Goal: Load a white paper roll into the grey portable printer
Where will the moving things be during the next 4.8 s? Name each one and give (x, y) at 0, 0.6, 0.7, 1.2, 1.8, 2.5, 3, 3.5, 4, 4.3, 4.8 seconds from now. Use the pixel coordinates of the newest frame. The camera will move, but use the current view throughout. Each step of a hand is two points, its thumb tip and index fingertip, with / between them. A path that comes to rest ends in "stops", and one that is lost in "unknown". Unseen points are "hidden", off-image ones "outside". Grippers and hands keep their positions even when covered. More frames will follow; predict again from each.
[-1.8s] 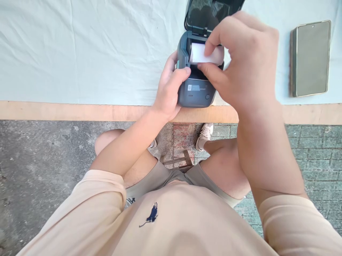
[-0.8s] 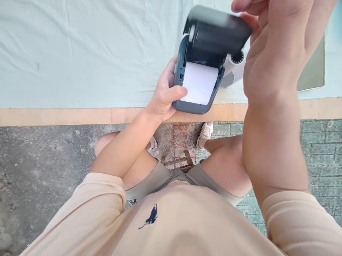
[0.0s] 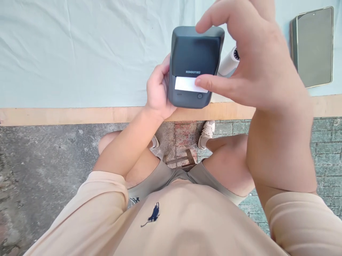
grey portable printer: (194, 68) (198, 72) (199, 72) (190, 61) (193, 61) (197, 62) (195, 68) (193, 61) (197, 67) (200, 64) (198, 69)
white paper roll with small core: (190, 84) (206, 76) (207, 77) (298, 28) (277, 31) stops
white paper roll with wide black core: (230, 62) (230, 62) (230, 62) (230, 62) (230, 62) (260, 5) (209, 61) (196, 66) (196, 87) (202, 69) (207, 75)
left hand: (172, 57)/(182, 61) (191, 68)/(200, 54) (192, 69)/(202, 55) (166, 49)/(186, 54) (170, 49)/(187, 53) (180, 56)/(191, 50) (188, 61)/(192, 51) (187, 64)/(188, 56) (190, 70)/(191, 58) (194, 72)/(196, 55) (193, 64)/(201, 55)
right hand: (196, 78)/(196, 40) (212, 73)/(200, 59) (213, 75)/(199, 62) (300, 18)/outside (248, 56)/(264, 38) (247, 22)/outside (208, 67)/(205, 57) (190, 85)/(189, 78) (200, 77)/(212, 48) (236, 13)/(247, 47) (215, 77)/(203, 61)

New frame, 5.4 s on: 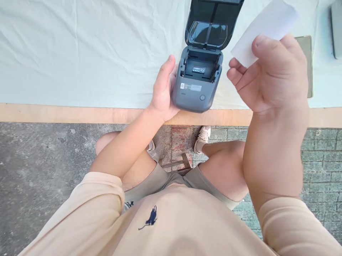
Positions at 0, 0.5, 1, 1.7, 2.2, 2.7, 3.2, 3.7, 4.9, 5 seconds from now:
grey portable printer: (199, 73) (199, 79) (200, 80) (198, 72) (199, 77) (198, 76) (200, 72) (192, 68) stops
white paper roll with wide black core: (265, 32) (214, 65) (206, 70) (197, 81) (198, 95) (198, 91) (204, 78) (269, 43) (229, 73) (229, 73)
left hand: (173, 47)/(202, 67) (187, 61)/(203, 64) (192, 65)/(202, 67) (196, 80)/(194, 64) (190, 68)/(197, 60) (175, 66)/(189, 71) (189, 71)/(196, 68) (173, 60)/(191, 65) (173, 61)/(192, 61) (171, 61)/(190, 62)
right hand: (250, 46)/(251, 32) (221, 80)/(206, 66) (205, 80)/(203, 74) (205, 70)/(207, 84) (214, 62)/(213, 40) (210, 76)/(218, 38) (212, 75)/(207, 74) (263, 49)/(245, 24) (255, 72)/(298, 24) (257, 68)/(292, 26)

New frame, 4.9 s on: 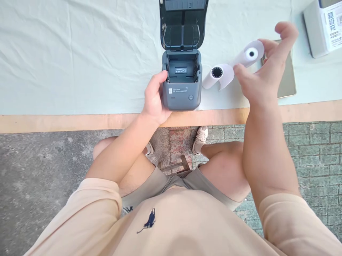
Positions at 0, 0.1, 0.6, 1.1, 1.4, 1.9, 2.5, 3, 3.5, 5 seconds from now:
grey portable printer: (182, 73) (182, 72) (182, 72) (182, 72) (182, 72) (182, 73) (182, 73) (182, 73) (185, 82) (190, 79)
white paper roll with small core: (248, 56) (245, 57) (243, 57) (252, 47) (252, 49) (250, 48) (252, 53) (257, 40) (179, 69) (186, 87)
left hand: (162, 68)/(180, 67) (160, 68)/(178, 68) (160, 67)/(180, 68) (162, 67)/(181, 69) (162, 67)/(180, 66) (161, 68)/(181, 69) (162, 68)/(181, 68) (162, 67)/(179, 70) (176, 76)/(179, 71) (185, 91)/(186, 73)
right hand: (241, 73)/(273, 30) (242, 70)/(267, 32) (233, 71)/(248, 55) (247, 52)/(255, 39) (254, 47)/(252, 42) (253, 50)/(252, 44) (255, 50)/(256, 41) (259, 39)/(270, 19) (202, 81)/(183, 61) (234, 33)/outside

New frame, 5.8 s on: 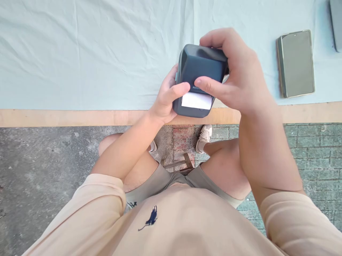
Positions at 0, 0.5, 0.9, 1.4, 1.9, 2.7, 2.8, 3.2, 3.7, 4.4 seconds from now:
grey portable printer: (200, 80) (198, 81) (196, 80) (199, 79) (197, 80) (198, 80) (199, 79) (197, 79) (195, 73) (190, 73)
white paper roll with small core: (197, 100) (197, 99) (192, 98) (203, 83) (247, 59) (286, 158) (275, 148) (276, 106) (260, 75) hidden
white paper roll with wide black core: (228, 72) (228, 72) (228, 72) (228, 72) (228, 72) (228, 72) (228, 72) (228, 72) (228, 72) (251, 61)
left hand: (194, 80)/(197, 69) (189, 70)/(196, 70) (171, 72)/(181, 77) (188, 71)/(197, 70) (186, 70)/(195, 76) (182, 64)/(201, 60) (181, 60)/(202, 59) (184, 64)/(193, 75) (178, 69)/(187, 75) (175, 70)/(184, 69)
right hand: (200, 81)/(198, 55) (198, 80)/(196, 56) (201, 93)/(201, 62) (208, 80)/(199, 74) (263, 57)/(277, 24) (283, 160)/(301, 139) (272, 147)/(286, 131) (263, 112)/(294, 93) (247, 89)/(273, 50) (237, 81)/(244, 50)

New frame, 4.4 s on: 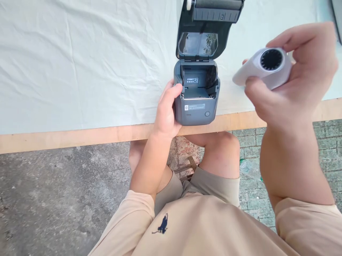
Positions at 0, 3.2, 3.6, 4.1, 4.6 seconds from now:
grey portable printer: (196, 84) (196, 95) (196, 96) (194, 89) (193, 90)
white paper roll with wide black core: (263, 68) (200, 115) (200, 111) (198, 94) (235, 64)
left hand: (180, 82)/(189, 80) (189, 98)/(189, 83) (174, 88)/(186, 87) (174, 86)/(186, 90) (173, 84)/(186, 86)
right hand: (246, 88)/(255, 58) (198, 91)/(204, 57) (199, 102)/(211, 63) (202, 84)/(213, 88) (236, 76)/(238, 45)

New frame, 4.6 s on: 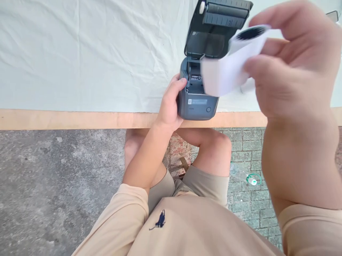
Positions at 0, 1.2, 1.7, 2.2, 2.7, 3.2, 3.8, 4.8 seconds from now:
white paper roll with small core: (248, 86) (257, 80) (256, 79) (256, 74) (266, 69) (229, 101) (207, 81) hidden
white paper roll with wide black core: (239, 60) (231, 72) (231, 72) (231, 72) (231, 72) (231, 72) hidden hidden
left hand: (182, 74)/(193, 78) (180, 75)/(190, 81) (182, 75)/(190, 82) (182, 76)/(187, 88) (183, 76)/(188, 87) (183, 76)/(188, 81) (188, 79)/(194, 79) (186, 76)/(189, 83)
right hand: (239, 70)/(245, 42) (247, 91)/(271, 68) (250, 91)/(258, 74) (247, 85)/(262, 67) (250, 75)/(275, 56) (225, 117)/(224, 82) (206, 88)/(198, 82) unknown

